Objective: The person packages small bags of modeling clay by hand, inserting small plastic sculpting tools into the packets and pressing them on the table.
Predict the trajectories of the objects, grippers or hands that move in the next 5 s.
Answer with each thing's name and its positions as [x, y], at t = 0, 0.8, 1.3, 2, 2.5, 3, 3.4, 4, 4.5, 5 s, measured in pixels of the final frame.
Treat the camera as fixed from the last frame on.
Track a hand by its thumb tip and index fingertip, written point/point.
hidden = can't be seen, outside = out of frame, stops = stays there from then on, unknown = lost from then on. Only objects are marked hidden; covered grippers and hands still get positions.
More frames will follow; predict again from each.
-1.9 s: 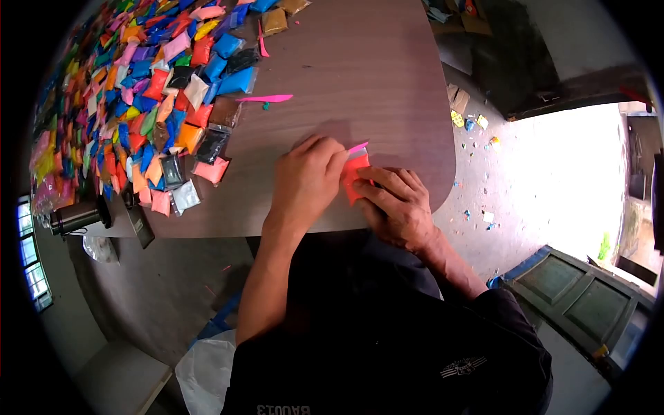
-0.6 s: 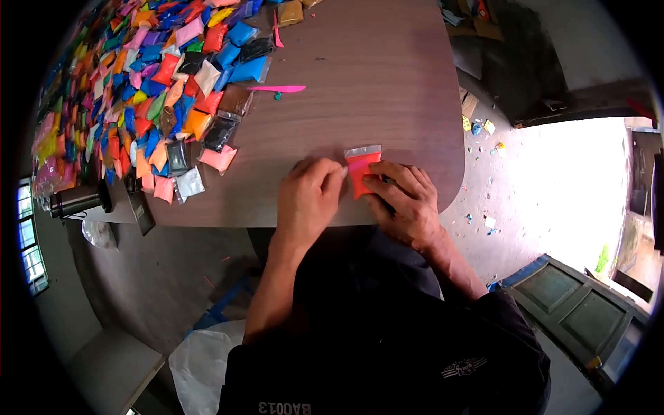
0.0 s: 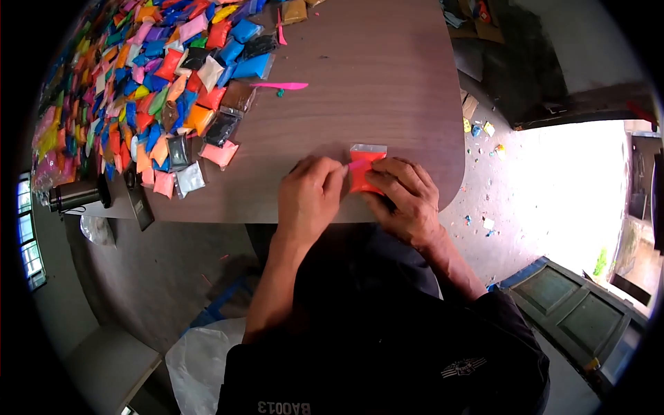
red-orange clay packet: [366, 169] [361, 168] [358, 169] [355, 168] [359, 170] [360, 166] [356, 166] [352, 162] [354, 164] [353, 169]
pink plastic sculpting knife: [352, 166] [340, 161] [324, 169] [332, 173] [350, 180] [321, 161] [333, 174] [315, 161] [311, 153] [332, 168]
left hand: [339, 167]/[334, 168] [332, 167]/[325, 170] [318, 178]/[312, 179] [325, 179]/[319, 182] [345, 188]/[338, 192] [318, 171]/[315, 173] [331, 180]/[328, 183] [312, 173]/[306, 174] [307, 163]/[302, 170] [325, 175]/[318, 179]
right hand: [372, 193]/[372, 177] [373, 185]/[373, 165] [373, 179]/[371, 164] [369, 179]/[372, 163] [371, 188]/[373, 154] [366, 186]/[377, 153] [363, 189]/[371, 160] [365, 187]/[368, 158] [368, 180]/[372, 158] [370, 192]/[369, 168]

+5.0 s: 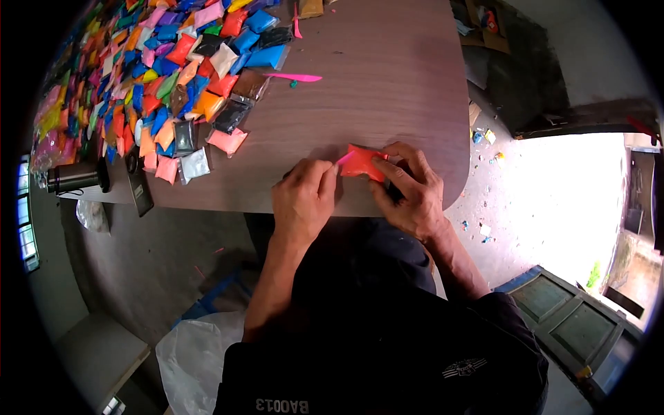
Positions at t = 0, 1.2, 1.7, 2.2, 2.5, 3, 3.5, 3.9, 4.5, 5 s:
red-orange clay packet: [363, 163] [365, 166] [433, 127] [444, 112] [443, 113] [440, 115] stops
pink plastic sculpting knife: [341, 161] [348, 165] [337, 133] [431, 194] [376, 151] [374, 144] [374, 150] [334, 142] [340, 147] [358, 164]
left hand: [334, 168]/[328, 171] [339, 174]/[333, 175] [330, 141]/[325, 139] [418, 201]/[416, 200] [369, 159]/[367, 158] [362, 153]/[362, 157] [368, 160]/[364, 164] [330, 142]/[330, 146] [339, 147]/[336, 153] [355, 169]/[350, 166]
right hand: [378, 186]/[379, 162] [385, 180]/[380, 169] [449, 141]/[450, 131] [457, 128]/[457, 119] [457, 128]/[459, 120] [457, 129]/[458, 121] [453, 128]/[454, 120] stops

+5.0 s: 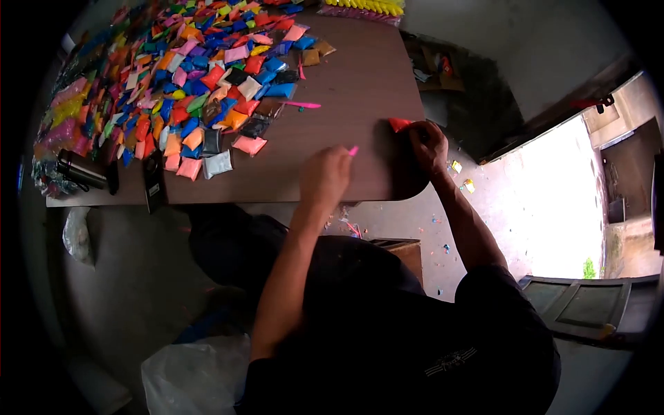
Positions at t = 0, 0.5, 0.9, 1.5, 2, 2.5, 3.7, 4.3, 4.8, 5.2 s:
red-orange clay packet: [400, 124] [401, 126] [400, 129] [399, 130] [343, 144] [333, 147] [331, 147] [306, 139] [303, 137] [301, 134]
pink plastic sculpting knife: [352, 153] [352, 153] [339, 153] [319, 154] [303, 154] [303, 155] [303, 152] [295, 151] [298, 151] [281, 156]
left hand: [350, 155]/[346, 156] [349, 152]/[345, 155] [397, 186]/[393, 189] [397, 190]/[393, 193] [301, 154]/[297, 151] [299, 154]/[295, 151] [299, 152]/[294, 149] [290, 152]/[286, 150] [292, 155]/[287, 149] [279, 156]/[274, 151]
right hand: [414, 131]/[412, 125] [414, 131]/[413, 126] [414, 133]/[413, 128] [413, 133]/[413, 128] [361, 140]/[355, 130] [333, 174]/[334, 135] [332, 168]/[330, 137] [312, 150]/[301, 127] [311, 146]/[304, 124] [313, 140]/[308, 117]

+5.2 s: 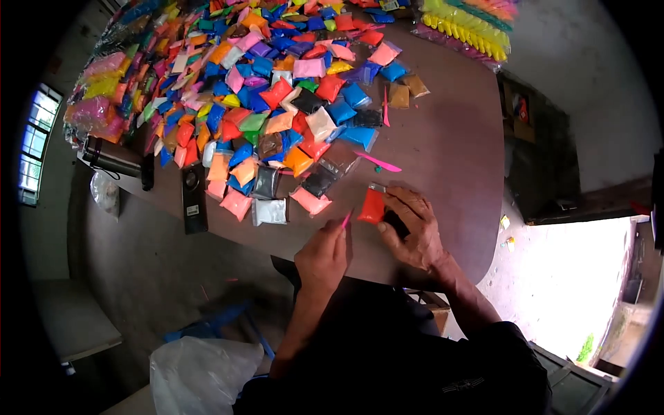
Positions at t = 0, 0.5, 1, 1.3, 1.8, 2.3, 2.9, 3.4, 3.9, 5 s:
red-orange clay packet: [276, 93] [276, 93] [269, 97] [274, 76] [370, 217] [373, 255] [378, 255] [382, 253] [385, 245] [394, 231]
left hand: [343, 231]/[340, 224] [336, 225]/[332, 219] [335, 226]/[329, 222] [333, 225]/[326, 222] [362, 261]/[337, 236] [367, 258]/[361, 258] [375, 259]/[366, 260] [375, 254]/[376, 250] [383, 240]/[381, 248] [395, 245]/[381, 248]
right hand: [387, 225]/[388, 198] [356, 143]/[352, 127] [276, 93]/[262, 84] [268, 81]/[268, 68] [369, 223]/[370, 204] [382, 253]/[379, 238] [386, 257]/[381, 243] [387, 247]/[382, 244] [395, 236]/[391, 232] [406, 230]/[399, 239]

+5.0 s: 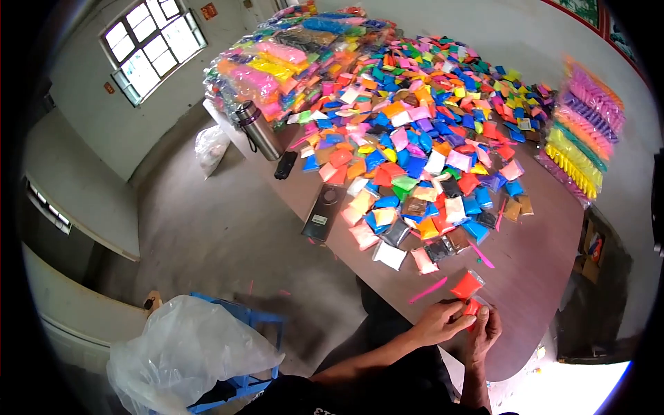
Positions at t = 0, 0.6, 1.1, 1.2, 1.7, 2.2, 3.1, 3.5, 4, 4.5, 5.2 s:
red-orange clay packet: [472, 309] [467, 311] [464, 316] [462, 316] [465, 315] [467, 315] [472, 315] [469, 315] [468, 318] [463, 322] [462, 324]
left hand: [471, 318]/[458, 317] [469, 312]/[466, 310] [463, 306]/[460, 308] [461, 306]/[460, 307] [465, 310]/[460, 314] [466, 312]/[459, 315] [466, 323]/[468, 312] [462, 322]/[465, 314] [462, 323]/[457, 319] [462, 315]/[450, 320] [463, 318]/[460, 316]
right hand: [485, 308]/[475, 315] [476, 310]/[471, 309] [470, 311]/[468, 306] [467, 311]/[465, 309] [474, 310]/[472, 305] [476, 309]/[472, 304] [478, 316]/[478, 308] [478, 316]/[477, 311] [475, 318]/[476, 311] [468, 320]/[470, 314] [470, 320]/[469, 316]

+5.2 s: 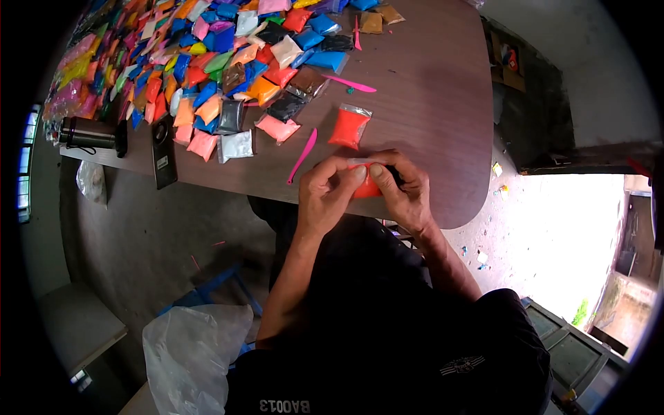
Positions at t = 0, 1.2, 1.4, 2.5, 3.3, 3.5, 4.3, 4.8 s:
pink plastic sculpting knife: [303, 155] [303, 155] [303, 155] [308, 153] [393, 179] [400, 180] [422, 176] [418, 186]
red-orange clay packet: [365, 178] [375, 177] [372, 178] [402, 174] [398, 177] [403, 182] [415, 191] [415, 189]
left hand: [361, 170]/[357, 170] [371, 173]/[368, 167] [365, 175]/[359, 172] [299, 164]/[294, 162] [381, 188]/[384, 179] [389, 185]/[389, 179] [410, 176]/[407, 176] [410, 184]/[405, 184]
right hand: [371, 169]/[368, 164] [382, 170]/[379, 162] [379, 174]/[376, 163] [418, 187]/[422, 172] [406, 205]/[406, 186] [409, 208]/[411, 192] [417, 211]/[416, 198] [415, 213]/[416, 200]

